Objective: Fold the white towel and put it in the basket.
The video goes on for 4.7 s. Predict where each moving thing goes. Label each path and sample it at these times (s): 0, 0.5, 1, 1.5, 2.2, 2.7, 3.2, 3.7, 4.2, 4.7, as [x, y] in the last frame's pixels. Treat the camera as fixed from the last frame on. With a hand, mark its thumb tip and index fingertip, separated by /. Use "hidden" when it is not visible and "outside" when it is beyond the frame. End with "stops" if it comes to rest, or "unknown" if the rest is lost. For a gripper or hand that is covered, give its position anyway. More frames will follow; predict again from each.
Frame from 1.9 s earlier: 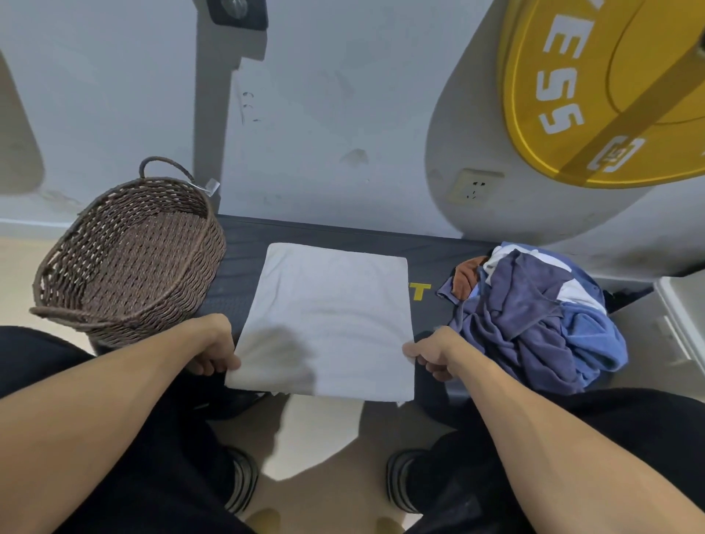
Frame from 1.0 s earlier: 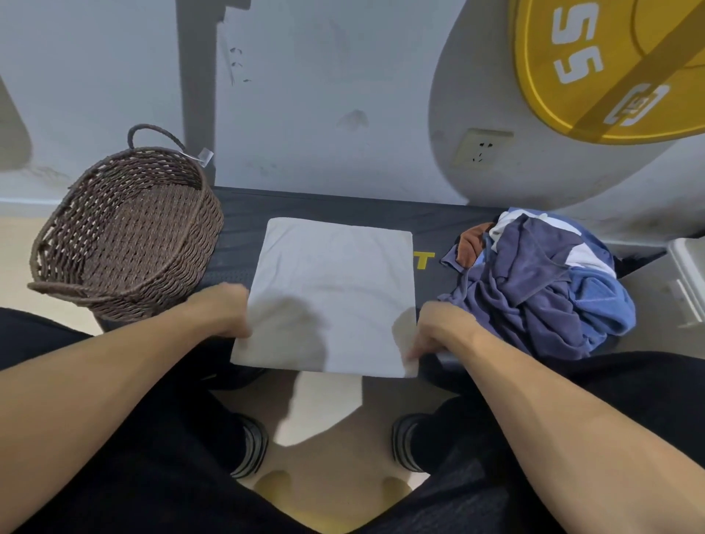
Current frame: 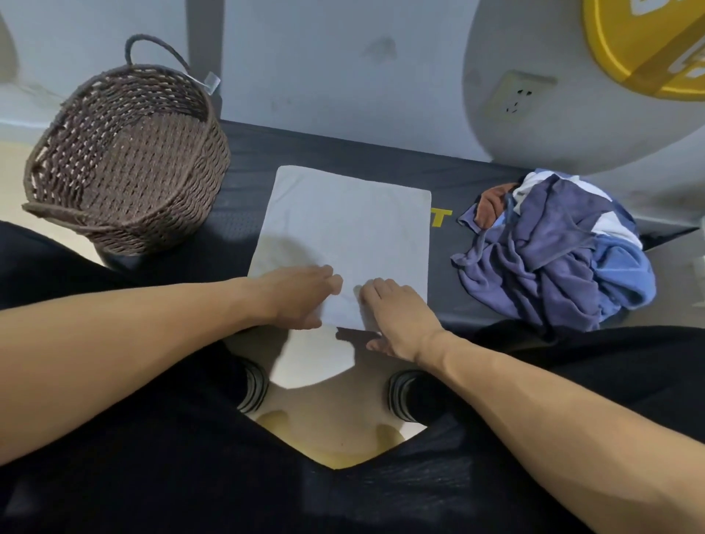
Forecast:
white square towel: [344, 244] [344, 241] [345, 236] [345, 234] [354, 260] [350, 249] [355, 262] stops
left hand: [320, 317]/[336, 291] [339, 323]/[334, 293] [337, 270]/[322, 281] [333, 290]/[321, 279] [275, 281]/[283, 282] [279, 243]/[278, 244] [283, 235]/[284, 238] [279, 211]/[275, 222] [282, 209]/[270, 201] [285, 280]/[322, 247]
right hand: [369, 340]/[364, 295] [382, 285]/[378, 285] [370, 297]/[366, 274] [399, 245]/[411, 267] [422, 244]/[436, 267] [426, 246]/[430, 250] [428, 247]/[435, 262] [433, 247]/[434, 261] [429, 247]/[444, 265] [409, 271]/[447, 270]

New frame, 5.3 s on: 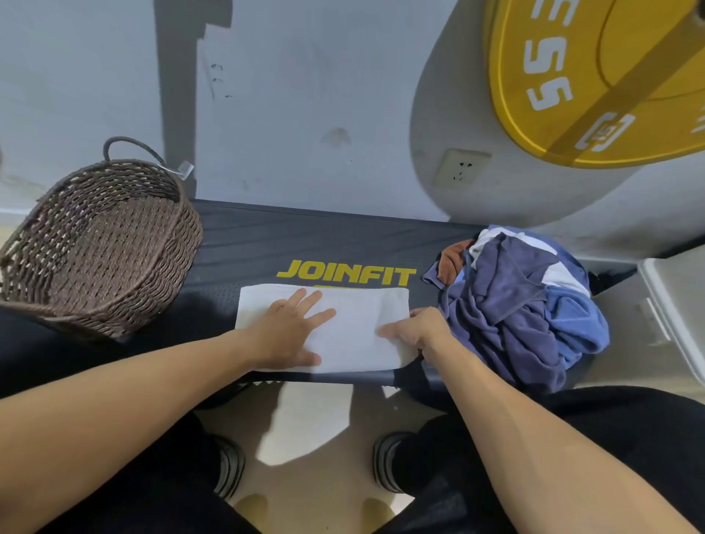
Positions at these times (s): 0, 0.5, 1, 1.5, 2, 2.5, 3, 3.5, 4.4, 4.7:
white square towel: [331, 328] [332, 328] [282, 327] [284, 324] [277, 323] [281, 322] [291, 313] [332, 348] [329, 326] [328, 323]
left hand: [319, 357]/[333, 307] [320, 353]/[331, 307] [310, 295]/[303, 301] [256, 321]/[257, 317] [265, 322]/[247, 320] [275, 332]/[258, 326] [289, 315]/[279, 294] [323, 320]/[322, 317] [304, 331]/[281, 300] [319, 358]/[313, 339]
right hand: [378, 333]/[401, 329] [379, 321]/[381, 319] [290, 315]/[293, 304] [294, 337]/[297, 312] [282, 354]/[287, 324] [294, 333]/[288, 321] [304, 313]/[299, 283] [349, 347]/[368, 320] [359, 335]/[376, 348] [340, 329]/[345, 308]

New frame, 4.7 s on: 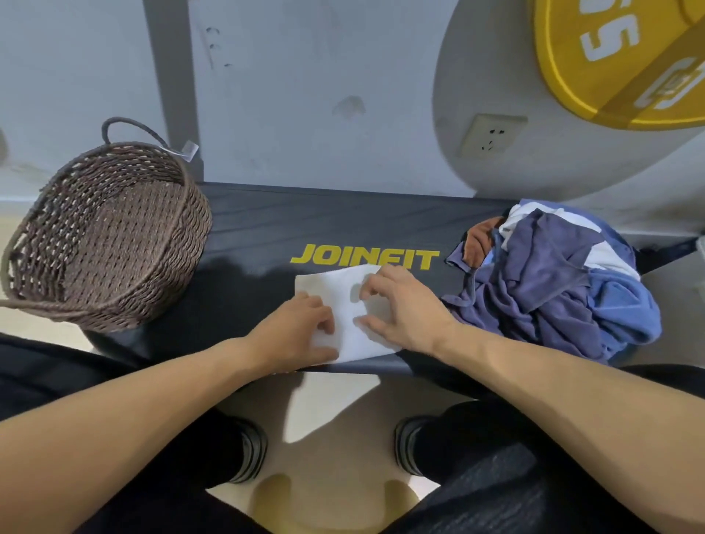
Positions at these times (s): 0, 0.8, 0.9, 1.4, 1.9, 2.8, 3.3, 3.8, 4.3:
white square towel: [346, 314] [345, 319] [345, 315] [343, 319] [340, 322] [343, 309] [324, 294] [264, 253] [145, 225]
left hand: [337, 350]/[331, 330] [330, 331]/[316, 312] [333, 334]/[315, 317] [326, 304]/[297, 301] [321, 319]/[303, 317] [354, 315]/[342, 288] [334, 225]/[309, 239] [204, 169]/[188, 194] [43, 187]/[40, 188]
right hand: [359, 321]/[363, 298] [363, 339]/[373, 326] [363, 323]/[370, 313] [365, 295]/[384, 302] [358, 292]/[391, 313] [327, 344]/[320, 281] [293, 317]/[291, 300] [223, 258]/[260, 290] [122, 246]/[119, 223]

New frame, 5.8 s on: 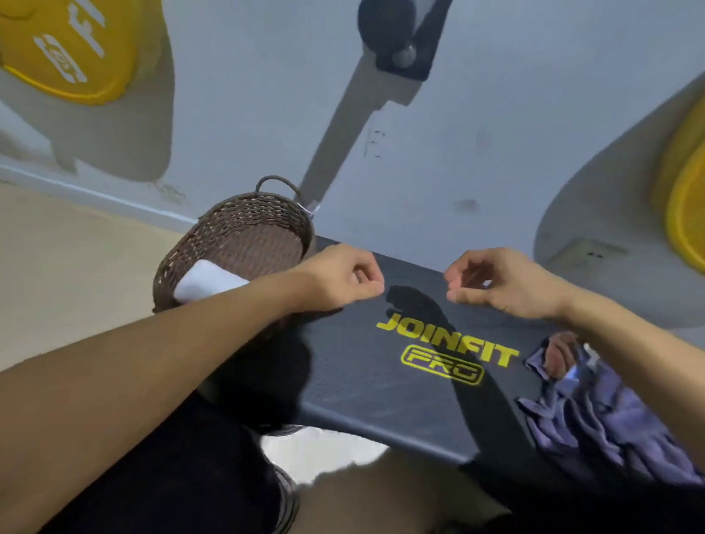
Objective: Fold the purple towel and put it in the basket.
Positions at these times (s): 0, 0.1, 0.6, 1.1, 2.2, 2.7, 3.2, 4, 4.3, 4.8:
purple towel: [600, 424] [600, 424] [587, 431] [589, 430] [421, 415] [397, 349] [402, 359] [406, 356] [419, 388] [433, 365]
crumpled white towel: outside outside outside outside outside outside [630, 377] [655, 380] stops
left hand: [379, 287]/[377, 288] [435, 314]/[433, 316] [656, 428]/[633, 382] [650, 391]/[633, 386] [414, 360]/[410, 342] [360, 323]/[348, 295] [388, 374]/[402, 336] [424, 394]/[428, 382] [474, 370]/[446, 370] [448, 327]/[453, 338]
right hand: [447, 300]/[448, 286] [511, 330]/[515, 319] [664, 415]/[663, 388] [652, 369]/[665, 371] [486, 434]/[482, 406] [459, 343]/[458, 326] [526, 385]/[517, 381] [470, 393]/[453, 367] [461, 356]/[459, 358] [481, 332]/[475, 342]

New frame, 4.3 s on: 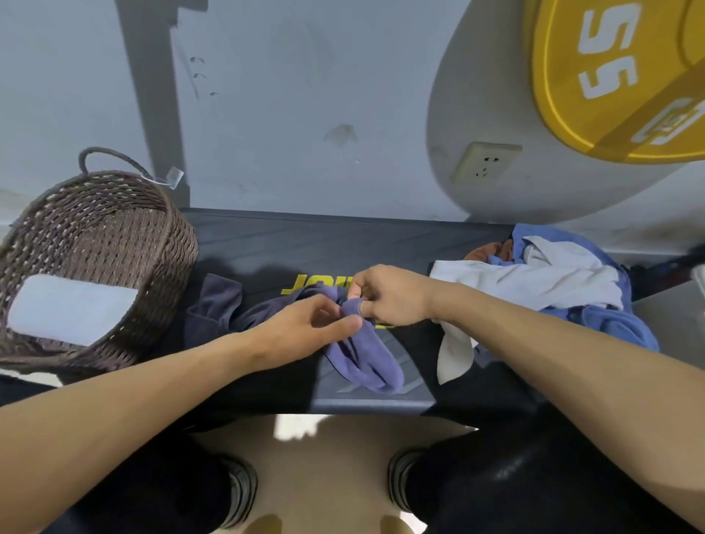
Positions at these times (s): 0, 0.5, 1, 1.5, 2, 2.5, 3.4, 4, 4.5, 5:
purple towel: [347, 341] [352, 319] [336, 346] [311, 316] [298, 303] [312, 302] [325, 289] [334, 315] [328, 298] [331, 306]
left hand: [361, 322]/[345, 325] [326, 283]/[331, 293] [310, 344]/[278, 335] [239, 284]/[230, 297] [232, 249]/[233, 264] [307, 324]/[270, 338] [263, 314]/[268, 311] [267, 323]/[243, 322] [240, 273]/[244, 275] [263, 245]/[258, 255]
right hand: [358, 306]/[357, 308] [355, 281]/[352, 293] [393, 368]/[407, 368] [398, 278]/[378, 276] [391, 251]/[376, 255] [366, 326]/[374, 301] [414, 254]/[408, 262] [394, 313]/[406, 314] [422, 260]/[413, 252] [411, 262]/[413, 268]

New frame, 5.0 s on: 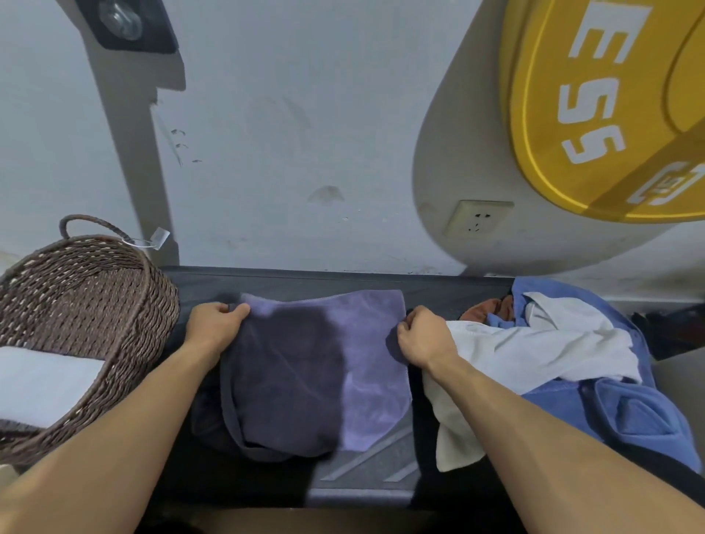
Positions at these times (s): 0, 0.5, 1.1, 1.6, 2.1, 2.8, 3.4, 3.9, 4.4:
purple towel: [317, 372] [316, 367] [316, 358] [319, 355] [316, 359] [294, 337] [319, 321] [277, 354] [290, 392]
left hand: [247, 305]/[242, 316] [245, 306]/[235, 322] [226, 282]/[219, 284] [296, 408]/[289, 401] [267, 454]/[255, 443] [212, 344]/[222, 328] [291, 386]/[298, 350] [245, 372]/[241, 369] [223, 501]/[236, 446]
right hand: [403, 323]/[406, 328] [402, 315]/[404, 331] [411, 292]/[408, 301] [406, 321]/[412, 323] [322, 446]/[338, 424] [340, 319]/[345, 325] [309, 381]/[313, 350] [266, 393]/[273, 358] [277, 498]/[295, 479]

